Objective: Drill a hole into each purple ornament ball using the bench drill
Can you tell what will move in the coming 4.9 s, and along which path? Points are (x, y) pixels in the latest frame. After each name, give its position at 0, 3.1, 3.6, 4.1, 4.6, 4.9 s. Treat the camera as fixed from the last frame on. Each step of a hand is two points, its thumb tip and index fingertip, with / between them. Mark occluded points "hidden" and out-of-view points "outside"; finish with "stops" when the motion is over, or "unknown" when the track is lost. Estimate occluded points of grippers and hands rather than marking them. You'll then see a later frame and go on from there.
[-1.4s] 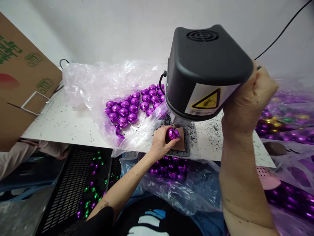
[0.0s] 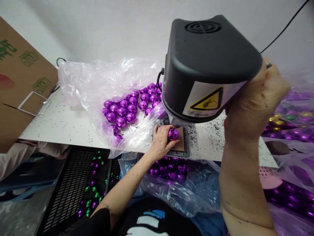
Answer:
purple ornament ball: (115, 131) (115, 131) (118, 131) (112, 128) (154, 140) (164, 136)
drill lever with red grip: (256, 73) hidden hidden hidden (250, 68) (252, 65)
pinkish clear plastic bag: (113, 98) (119, 99) (113, 99) stops
left hand: (177, 139)/(174, 128) (114, 124)/(112, 121) (126, 131)/(129, 127) (114, 124)/(122, 115) (160, 141)/(153, 128) (169, 140)/(166, 127)

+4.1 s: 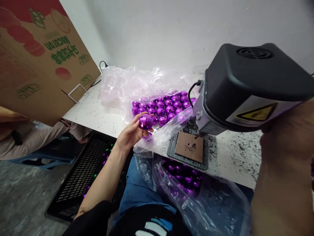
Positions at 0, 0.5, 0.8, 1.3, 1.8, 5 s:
purple ornament ball: (146, 122) (171, 141) (181, 142) (188, 144) (189, 143) hidden
purple ornament ball: (148, 136) (148, 136) (148, 136) (148, 136) (148, 136) (166, 131)
drill lever with red grip: hidden (302, 90) (305, 87) (311, 91) (312, 95) hidden
left hand: (143, 119)/(149, 114) (179, 146)/(173, 132) (187, 147)/(186, 134) (191, 148)/(192, 137) (194, 146)/(192, 138) (168, 136)/(165, 123)

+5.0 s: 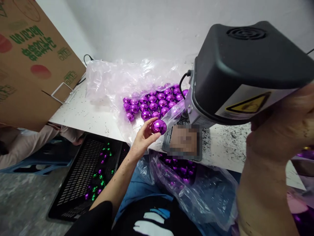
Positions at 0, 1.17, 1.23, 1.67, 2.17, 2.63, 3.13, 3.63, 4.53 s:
purple ornament ball: (158, 127) (185, 136) (185, 136) (185, 137) (185, 136) (185, 137) hidden hidden hidden
purple ornament ball: (130, 117) (130, 117) (130, 117) (130, 117) (130, 117) (130, 117) (130, 117) (131, 114) (178, 134)
drill lever with red grip: hidden (299, 102) (294, 116) (254, 147) (244, 150) (243, 148) hidden hidden (298, 79)
left hand: (161, 132)/(158, 119) (189, 142)/(186, 130) (189, 142)/(186, 130) (190, 141)/(186, 130) (190, 142)/(186, 130) (190, 142)/(186, 130) (192, 181)/(192, 158) (140, 112)/(139, 106) (182, 136)/(178, 127)
right hand: (312, 86)/(267, 97) (304, 90)/(265, 102) (287, 105)/(261, 110) (243, 140)/(239, 136) (236, 145)/(228, 140) (239, 144)/(233, 135) unknown

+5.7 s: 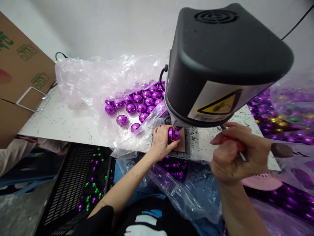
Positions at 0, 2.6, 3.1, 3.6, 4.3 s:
purple ornament ball: (135, 128) (154, 134) (169, 135) (173, 134) (173, 135)
drill lever with red grip: (234, 144) hidden (276, 67) (278, 69) (233, 147)
left hand: (177, 139)/(173, 129) (153, 133)/(156, 125) (173, 139)/(170, 127) (177, 138)/(174, 129) (177, 139)/(173, 128)

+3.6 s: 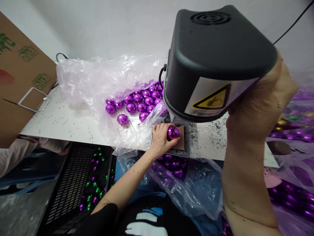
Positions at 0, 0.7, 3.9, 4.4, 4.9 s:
purple ornament ball: (123, 119) (123, 119) (123, 119) (123, 117) (162, 135)
drill lever with red grip: (270, 67) (230, 143) hidden hidden (263, 73)
left hand: (177, 137)/(174, 128) (177, 137)/(173, 127) (192, 217)/(189, 209) (129, 116)/(125, 114) (165, 135)/(166, 130)
right hand: (277, 53)/(236, 83) (215, 134)/(212, 136) unknown

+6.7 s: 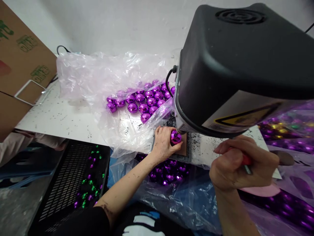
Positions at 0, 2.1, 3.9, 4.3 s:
purple ornament ball: (146, 118) (140, 116) (175, 136) (176, 137)
drill lever with red grip: (243, 158) (290, 99) hidden (244, 153)
left hand: (179, 141)/(176, 132) (145, 119)/(143, 111) (180, 140)/(175, 131) (180, 141)/(175, 132)
right hand: (225, 146)/(220, 142) (311, 78)/(256, 100) unknown

